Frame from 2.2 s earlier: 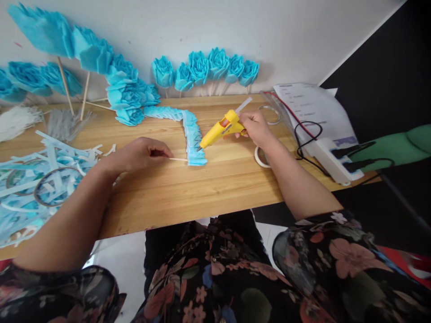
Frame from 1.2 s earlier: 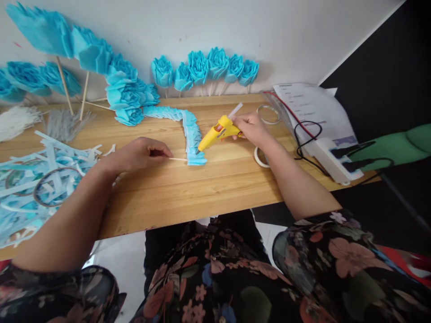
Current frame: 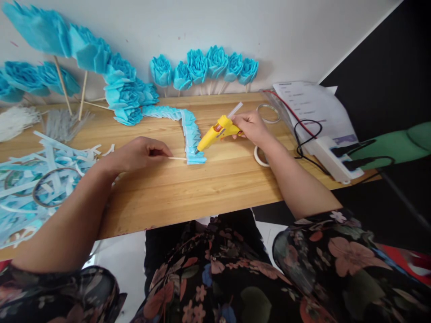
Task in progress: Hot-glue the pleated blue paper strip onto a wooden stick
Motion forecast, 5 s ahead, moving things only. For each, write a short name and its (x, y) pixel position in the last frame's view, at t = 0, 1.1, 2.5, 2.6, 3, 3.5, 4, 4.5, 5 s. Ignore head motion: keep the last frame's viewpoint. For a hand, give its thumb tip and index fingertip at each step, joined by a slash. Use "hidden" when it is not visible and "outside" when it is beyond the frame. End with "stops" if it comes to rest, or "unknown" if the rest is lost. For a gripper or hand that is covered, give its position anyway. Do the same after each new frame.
yellow hot glue gun: (219, 130) (218, 130) (222, 125) (218, 129) (218, 129) (220, 128) (223, 123) (224, 123) (218, 129)

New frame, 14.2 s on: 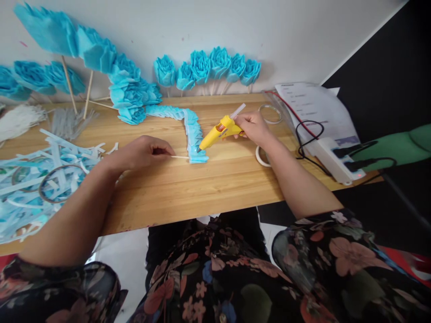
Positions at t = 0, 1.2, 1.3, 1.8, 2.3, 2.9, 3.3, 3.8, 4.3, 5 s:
yellow hot glue gun: (221, 129) (220, 134) (220, 133) (219, 134) (224, 126) (217, 97) (223, 102) (221, 113) (223, 112) (230, 98)
thin wooden stick: (178, 157) (176, 154) (177, 154) (180, 154) (179, 153) (178, 154) (177, 153) (179, 154) (176, 149) (167, 154)
left hand: (170, 157)/(172, 160) (171, 157)/(171, 161) (171, 157)/(170, 161) (172, 158)/(170, 162) (172, 157)/(171, 162) (173, 157)/(172, 162) (173, 157)/(172, 162) (171, 157)/(172, 162) (168, 152)/(169, 158) (167, 141)/(163, 146)
right hand: (226, 113)/(231, 131) (228, 119)/(233, 135) (229, 118)/(232, 135) (229, 117)/(236, 134) (235, 108)/(237, 131) (236, 95)/(237, 114) (243, 94)/(238, 120) (236, 98)/(237, 128) (236, 98)/(237, 127) (247, 83)/(239, 113)

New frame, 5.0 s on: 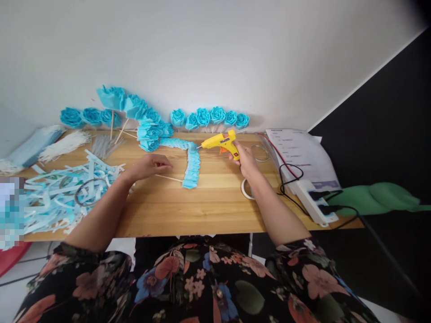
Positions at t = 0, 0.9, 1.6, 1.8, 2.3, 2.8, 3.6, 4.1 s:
yellow hot glue gun: (222, 142) (226, 136) (234, 131) stops
pleated blue paper strip: (193, 156) hidden (190, 143) (189, 143) (190, 150) (189, 150) (186, 147) (187, 147)
right hand: (234, 134)/(229, 152) (239, 130)/(232, 147) (244, 130)/(237, 143) (245, 129)/(237, 142) (243, 132)/(237, 141) stops

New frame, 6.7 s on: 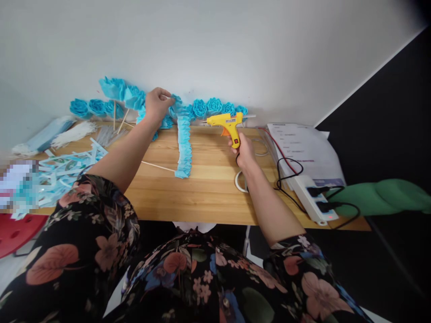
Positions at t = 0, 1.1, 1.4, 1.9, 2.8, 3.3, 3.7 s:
yellow hot glue gun: (226, 123) (226, 121) (227, 122) (217, 129) (211, 138) (207, 143) (205, 144)
pleated blue paper strip: (184, 135) (185, 137) (185, 145) stops
left hand: (178, 96)/(171, 104) (173, 93)/(174, 91) (169, 90)/(171, 90) (171, 120)/(171, 130) (174, 155)/(176, 159) (174, 155)/(176, 159) (172, 154)/(177, 156)
right hand: (235, 127)/(230, 135) (235, 124)/(231, 135) (235, 124)/(229, 136) (227, 125)/(225, 142) (219, 133)/(220, 150) (216, 135)/(219, 151) (215, 136)/(218, 154)

